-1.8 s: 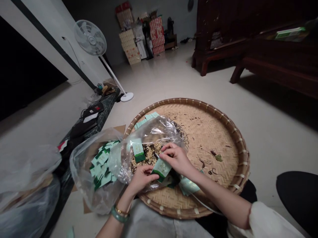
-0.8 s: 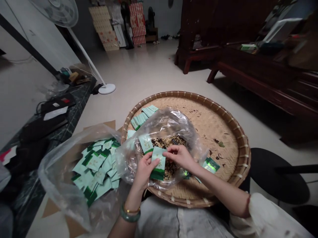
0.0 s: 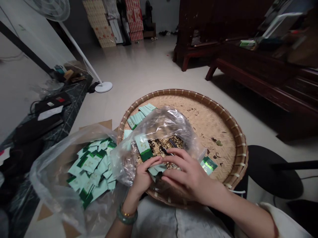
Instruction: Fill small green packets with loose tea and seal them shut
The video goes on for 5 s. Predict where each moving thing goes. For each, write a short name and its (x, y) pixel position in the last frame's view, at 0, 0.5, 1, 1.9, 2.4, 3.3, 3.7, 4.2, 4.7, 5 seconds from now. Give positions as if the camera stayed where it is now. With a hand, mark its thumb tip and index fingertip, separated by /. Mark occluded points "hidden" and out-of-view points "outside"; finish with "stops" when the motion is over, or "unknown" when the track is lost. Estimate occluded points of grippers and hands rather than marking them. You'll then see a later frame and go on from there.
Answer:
small green tea packet: (157, 169) (158, 169) (157, 166) (152, 169) (158, 173) (155, 165) (161, 172) (162, 171) (164, 171) (160, 169)
black handheld heat sealer: (174, 145) (174, 145) (174, 145) (174, 145) (174, 145) (174, 151) (168, 151) (171, 149) (173, 148) (174, 154)
left hand: (160, 169)/(161, 158) (157, 169)/(160, 153) (157, 169)/(157, 151) (159, 170)/(156, 150) (154, 160)/(159, 167) (162, 161)/(160, 160) (169, 169)/(168, 166) (172, 172)/(168, 168) (171, 169)/(170, 168) (167, 166)/(165, 165)
right hand: (166, 176)/(162, 176) (164, 167)/(163, 168) (162, 167)/(160, 166) (163, 151)/(158, 140) (159, 160)/(162, 161) (176, 157)/(175, 143) (167, 165)/(165, 143) (167, 161)/(168, 143) (169, 159)/(168, 145) (173, 161)/(168, 149)

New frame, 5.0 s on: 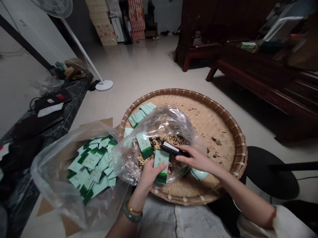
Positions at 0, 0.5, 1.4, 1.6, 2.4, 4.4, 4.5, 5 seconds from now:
small green tea packet: (145, 145) (145, 145) (145, 145) (145, 145) (145, 145) (145, 146) (148, 150) (158, 158)
black handheld heat sealer: (175, 151) (172, 155) (173, 151) (174, 150) (178, 145) (172, 143) stops
left hand: (169, 164)/(166, 162) (170, 166)/(168, 166) (168, 162)/(167, 163) (161, 157)/(165, 161) (158, 150)/(157, 156) (146, 154)/(134, 142) (147, 154)/(138, 143) (157, 161)/(157, 168)
right hand: (175, 158)/(169, 147) (172, 160)/(168, 158) (171, 154)/(167, 153) (172, 153)/(168, 152) (175, 148)/(174, 152) (147, 140)/(141, 136) (150, 141)/(146, 135) (166, 151)/(158, 144)

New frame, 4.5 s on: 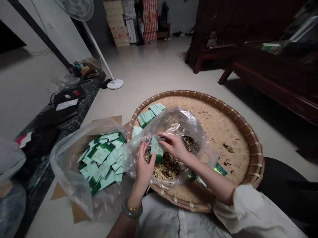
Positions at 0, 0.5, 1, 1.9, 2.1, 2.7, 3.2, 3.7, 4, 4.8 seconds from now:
small green tea packet: (157, 149) (168, 159) (171, 160) (170, 157) (167, 158) (166, 156) (163, 158) (160, 155) (158, 154) (158, 154)
left hand: (155, 153)/(147, 142) (165, 161)/(165, 169) (165, 161)/(165, 160) (165, 164)/(166, 149) (163, 163)/(166, 150) (164, 163)/(165, 149) (162, 160)/(163, 151) (159, 160)/(157, 152) (157, 160)/(154, 151) (157, 160)/(153, 151)
right hand: (160, 141)/(155, 135) (176, 152)/(168, 145) (177, 165)/(173, 163) (172, 154)/(168, 163) (171, 156)/(166, 160) (169, 158)/(164, 151) (169, 154)/(165, 150) (173, 149)/(163, 134) (165, 143)/(159, 142) (168, 153)/(163, 148)

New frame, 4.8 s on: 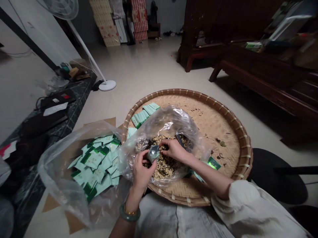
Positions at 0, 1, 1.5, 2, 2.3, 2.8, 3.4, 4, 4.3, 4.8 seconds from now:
small green tea packet: (153, 154) (155, 156) (157, 156) (154, 156) (155, 157) (160, 151) (164, 155) (163, 163) (165, 168) (166, 165)
left hand: (153, 160)/(149, 151) (157, 159)/(155, 149) (157, 160)/(154, 150) (158, 158)/(154, 149) (158, 158)/(153, 150) (160, 162)/(157, 152) (166, 162)/(162, 152) (161, 155)/(161, 156) (166, 157)/(165, 157) (172, 161)/(171, 159)
right hand: (164, 152)/(159, 147) (165, 152)/(154, 149) (164, 153)/(159, 152) (157, 156)/(156, 157) (160, 155)/(158, 153) (170, 145)/(171, 150) (167, 154)/(166, 151) (166, 156)/(169, 157) (165, 156)/(166, 153) (168, 148)/(169, 151)

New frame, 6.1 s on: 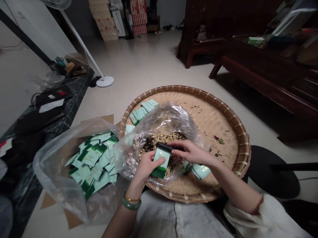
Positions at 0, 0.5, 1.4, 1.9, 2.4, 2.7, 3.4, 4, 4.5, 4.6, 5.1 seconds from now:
small green tea packet: (160, 162) (159, 155) (161, 156) (160, 154) (162, 155) (165, 161) (201, 165) (208, 167) stops
black handheld heat sealer: (171, 149) (175, 147) (174, 146) (175, 146) (178, 140) (184, 151) stops
left hand: (167, 159)/(165, 156) (157, 149)/(158, 148) (159, 150)/(158, 151) (157, 149)/(157, 150) (158, 152)/(158, 152) (163, 154)/(163, 156) (173, 177)/(172, 165) (167, 162)/(166, 165) (167, 145)/(164, 147) (166, 149)/(166, 147) (165, 170)/(167, 168)
right hand: (172, 152)/(164, 147) (172, 148)/(166, 142) (171, 148)/(167, 142) (172, 147)/(168, 142) (175, 139)/(175, 132) (167, 145)/(172, 151) (208, 171)/(211, 178) (185, 181)/(174, 176) (177, 173)/(170, 163) (176, 173)/(170, 162) (183, 177)/(174, 156)

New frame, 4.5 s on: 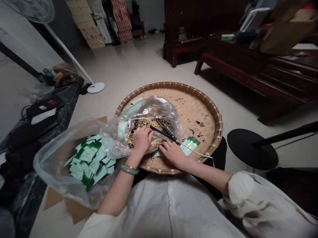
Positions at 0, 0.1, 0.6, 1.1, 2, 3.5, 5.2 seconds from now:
small green tea packet: (190, 145) (190, 145) (190, 145) (190, 145) (184, 150) hidden hidden
stack of green packets: (157, 154) (157, 154) (161, 151) (157, 154) (166, 157) (162, 167) hidden
small pile of green packets: (189, 147) (189, 147) (189, 147) (189, 147) (184, 151) (159, 154) hidden
left hand: (153, 131)/(152, 134) (153, 134)/(153, 133) (154, 152)/(157, 151) (154, 150)/(155, 150) (154, 159)/(159, 159) (156, 164)/(157, 168) unknown
right hand: (165, 155)/(159, 148) (165, 155)/(159, 147) (172, 159)/(163, 143) (160, 150)/(159, 148) (189, 147)/(183, 143) (155, 157)/(154, 160) (146, 136)/(144, 130)

